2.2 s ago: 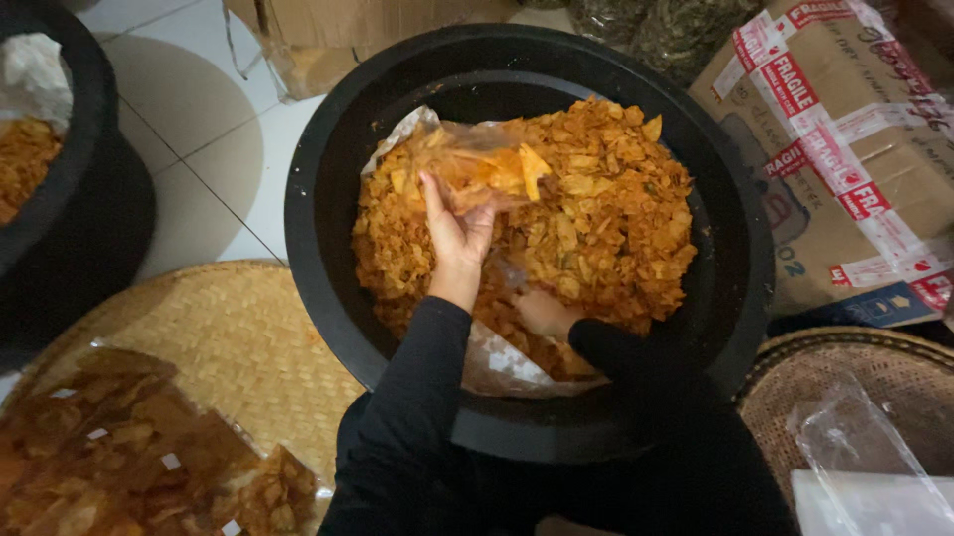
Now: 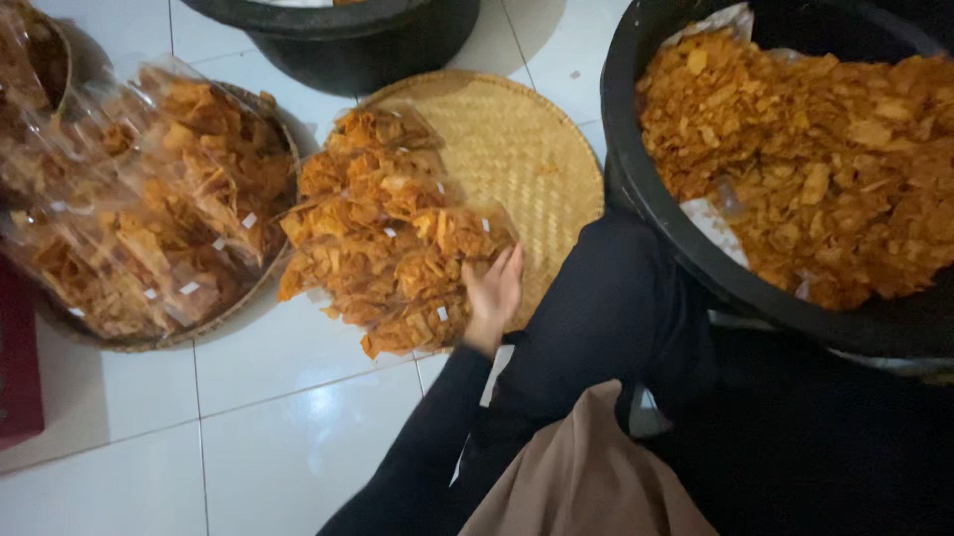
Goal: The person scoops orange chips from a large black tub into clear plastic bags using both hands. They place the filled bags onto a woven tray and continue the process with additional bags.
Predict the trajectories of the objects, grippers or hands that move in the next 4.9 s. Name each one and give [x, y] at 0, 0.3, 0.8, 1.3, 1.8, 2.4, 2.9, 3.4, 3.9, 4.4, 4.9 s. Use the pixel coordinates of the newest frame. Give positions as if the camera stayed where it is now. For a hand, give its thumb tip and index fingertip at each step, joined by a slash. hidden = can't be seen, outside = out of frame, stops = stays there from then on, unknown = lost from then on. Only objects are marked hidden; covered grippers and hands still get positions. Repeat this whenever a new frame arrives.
left hand: [462, 260]/[512, 247] [285, 429]/[264, 446] unknown
right hand: [888, 189]/[907, 178] [725, 65]/[738, 42] outside [387, 37]/[394, 18] [366, 22]/outside [551, 170]/[571, 125] outside outside outside outside outside

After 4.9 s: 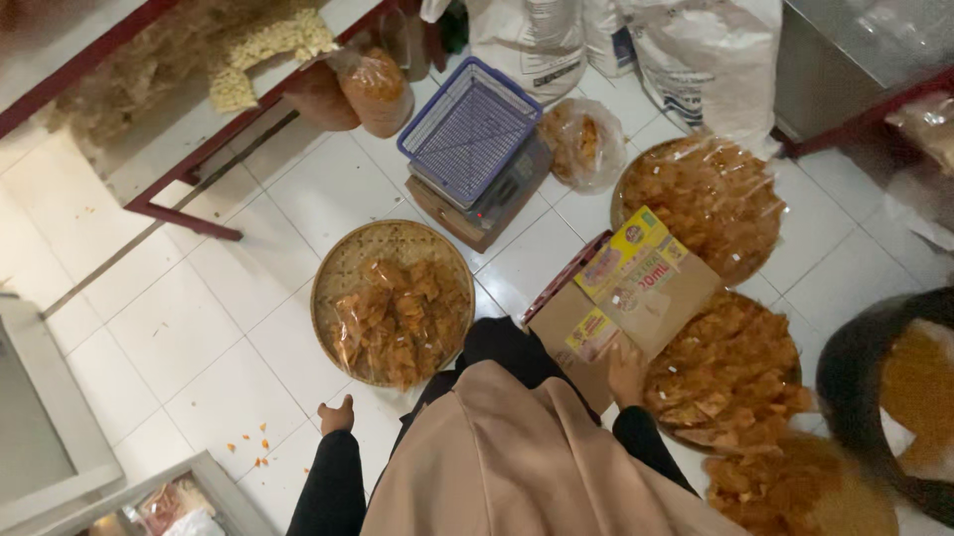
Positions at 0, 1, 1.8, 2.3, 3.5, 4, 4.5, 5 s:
small clear bag of orange chips: hidden hidden [388, 266] [388, 266] [383, 267] [399, 201] [453, 122] [480, 142]
left hand: [356, 375]/[310, 391] [472, 169]/[461, 174] [413, 215]/[408, 217] [423, 201]/[415, 199] [388, 280]/[387, 284] [386, 204]/[385, 202] [433, 110]/[431, 110] [473, 131]/[468, 129]
right hand: [613, 341]/[628, 334] [610, 134]/[613, 140] [552, 143]/[555, 142] [553, 145]/[554, 138] [558, 148]/[554, 136] [556, 132]/[554, 126] [569, 135]/[570, 130] [557, 144]/[558, 139]

